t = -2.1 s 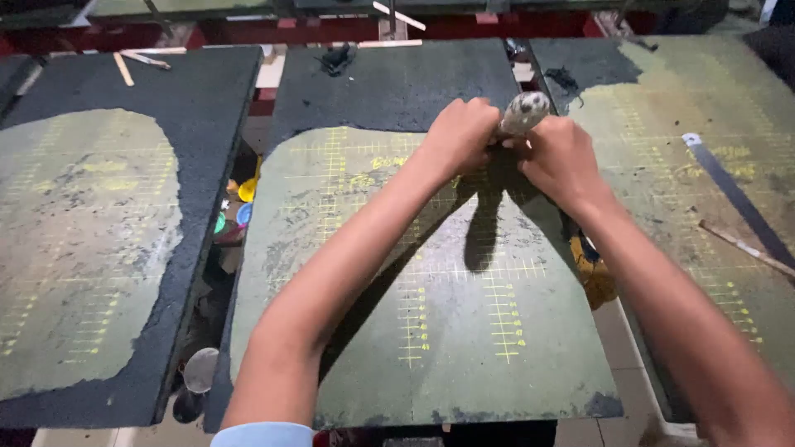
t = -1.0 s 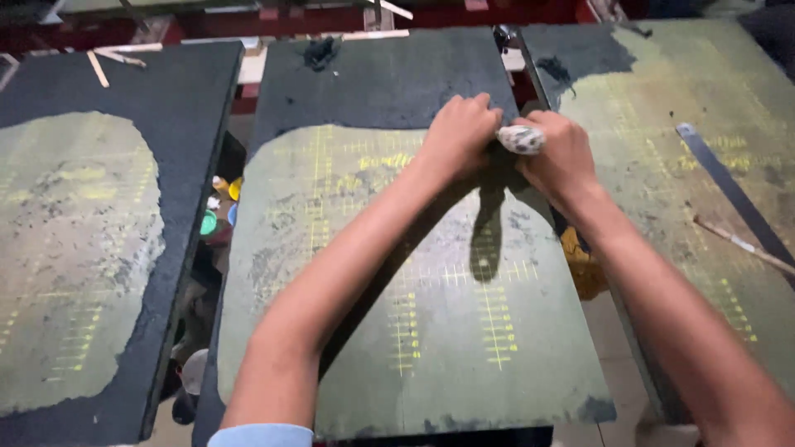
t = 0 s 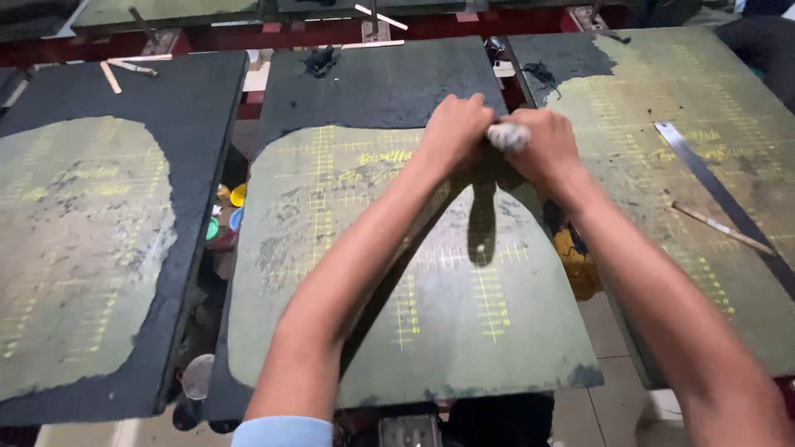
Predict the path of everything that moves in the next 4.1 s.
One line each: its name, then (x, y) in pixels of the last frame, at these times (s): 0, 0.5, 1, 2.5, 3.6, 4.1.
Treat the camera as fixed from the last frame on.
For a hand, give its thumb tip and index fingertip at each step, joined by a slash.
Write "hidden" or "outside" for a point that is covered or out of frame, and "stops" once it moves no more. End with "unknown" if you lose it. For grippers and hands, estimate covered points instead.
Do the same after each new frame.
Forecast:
metal scraper with paint-stained white handle: (503, 135) (514, 165) (517, 124) (479, 110) (440, 120) (436, 121)
left hand: (472, 141)/(480, 124) (485, 159)/(491, 140) (496, 121)/(503, 112) (460, 130)/(460, 112) (413, 135)/(415, 126) (407, 124)/(415, 113)
right hand: (508, 138)/(511, 137) (528, 141)/(529, 146) (527, 137)/(527, 135) (480, 129)/(489, 126) (452, 134)/(459, 132) (425, 138)/(436, 120)

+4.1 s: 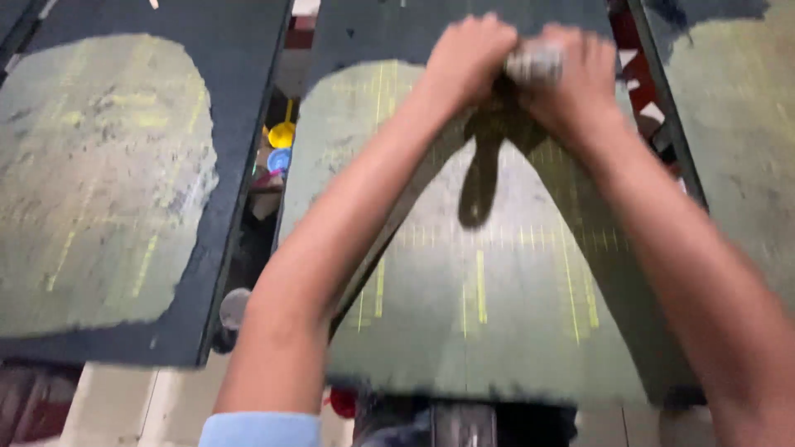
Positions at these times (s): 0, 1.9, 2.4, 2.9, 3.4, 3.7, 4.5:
metal scraper with paint-stained white handle: (527, 66) (461, 42) (444, 43) (429, 43) (428, 27) (399, 44) (377, 42)
left hand: (487, 68)/(500, 53) (423, 97)/(419, 84) unknown

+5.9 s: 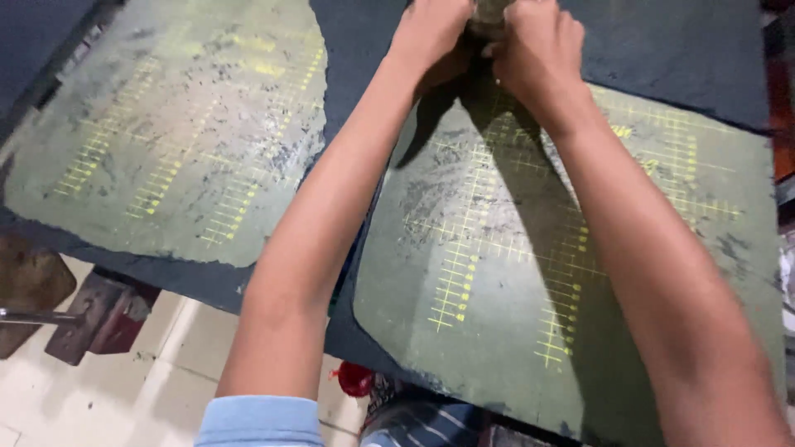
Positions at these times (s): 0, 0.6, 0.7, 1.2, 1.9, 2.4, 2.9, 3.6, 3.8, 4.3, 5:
metal scraper with paint-stained white handle: (489, 15) (522, 35) (520, 22) (535, 24) (568, 16) (562, 39) (595, 41) (641, 41) (641, 54) (642, 35) (649, 112)
left hand: (459, 32)/(459, 18) (497, 57)/(500, 29) (488, 59)/(481, 42) (502, 60)/(501, 45) (523, 44)/(518, 43) (543, 60)/(544, 35) (564, 76)/(560, 62) (566, 71)/(576, 70) (585, 79)/(584, 79) (587, 70)/(596, 41) (623, 91)/(633, 89)
right hand: (494, 52)/(518, 43) (533, 63)/(552, 59) (526, 57)/(552, 60) (544, 70)/(553, 63) (574, 62)/(587, 58) (575, 73)/(589, 71) (613, 80)/(623, 83) (643, 92)/(654, 91) (647, 105)/(659, 104) (638, 86)/(657, 75) (658, 105)/(678, 116)

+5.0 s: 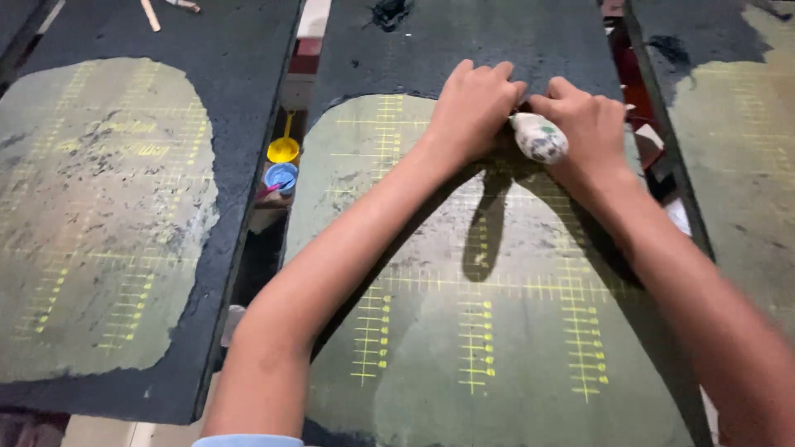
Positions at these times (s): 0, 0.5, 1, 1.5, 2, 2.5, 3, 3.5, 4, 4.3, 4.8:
metal scraper with paint-stained white handle: (528, 129) (586, 89) (558, 180) (581, 95) (601, 153) (598, 77) (639, 146) (663, 121) (655, 154) (649, 150) (652, 125)
left hand: (503, 113)/(511, 110) (522, 102)/(541, 97) (537, 151)/(536, 134) (543, 110)/(547, 98) (566, 126)/(572, 131) (555, 101)/(555, 98) (592, 132)/(600, 133) (604, 120)/(616, 112) (606, 133)/(616, 136) (592, 127)/(609, 125) (596, 134)/(609, 117)
right hand: (533, 123)/(551, 131) (585, 106)/(602, 117) (573, 142)/(570, 152) (585, 125)/(597, 116) (630, 156)/(633, 159) (609, 106)/(625, 92) (656, 163)/(650, 159) (667, 152)/(650, 141) (667, 172)/(655, 162) (652, 137)/(655, 145) (658, 153)/(670, 143)

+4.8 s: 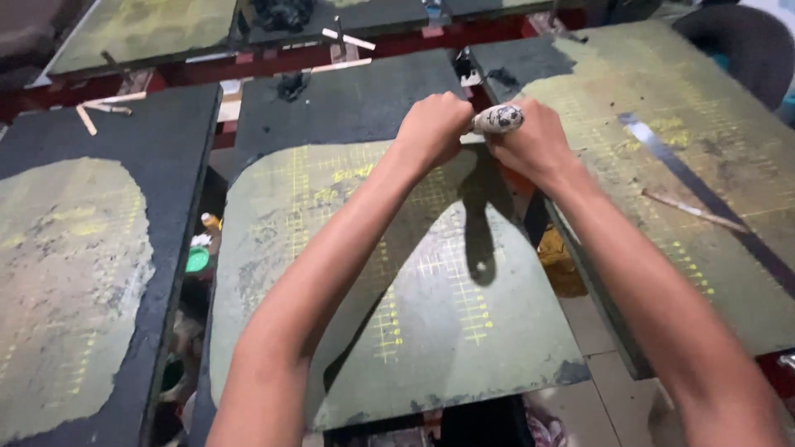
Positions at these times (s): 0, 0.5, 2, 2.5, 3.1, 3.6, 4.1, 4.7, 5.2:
metal scraper with paint-stained white handle: (488, 122) (486, 139) (476, 94) (455, 120) (447, 121) (452, 103) (333, 201) (254, 173) (253, 149)
left hand: (454, 137)/(457, 122) (453, 123)/(457, 125) (429, 113)/(437, 110) (427, 132)/(432, 117) (426, 134)/(425, 122) (418, 121)/(417, 112) (299, 177)/(295, 156) (220, 168)/(220, 165) (210, 180)/(228, 180)
right hand: (499, 140)/(506, 132) (483, 129)/(483, 133) (493, 121)/(489, 121) (471, 134)/(466, 127) (459, 137)/(459, 129) (446, 123)/(460, 118) (303, 202)/(294, 183) (237, 182)/(224, 177) (225, 157)/(226, 166)

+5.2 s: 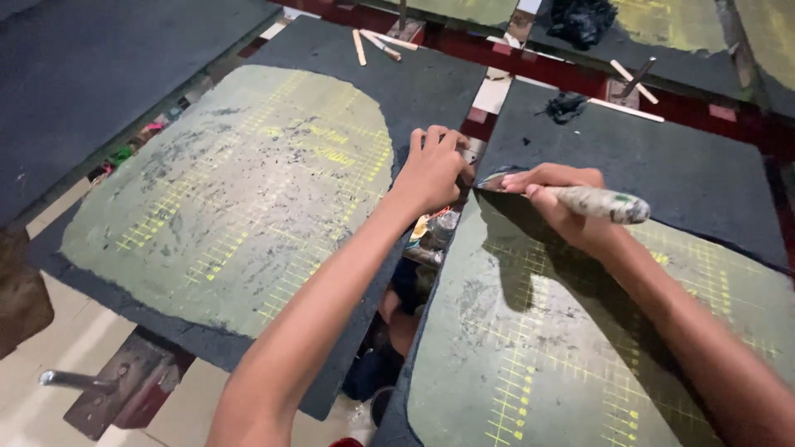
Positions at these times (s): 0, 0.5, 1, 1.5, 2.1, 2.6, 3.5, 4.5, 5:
metal scraper with paint-stained white handle: (562, 196) (566, 201) (574, 201) (566, 198) (563, 196) (576, 205) (560, 203) (564, 209) (530, 221)
right hand: (527, 188)/(511, 192) (528, 188)/(512, 201) (542, 189)/(531, 202) (527, 188)/(530, 205) (523, 183)/(525, 201) (544, 186)/(542, 200) (529, 186)/(533, 200) (531, 187)/(533, 204) (506, 196)/(509, 208)

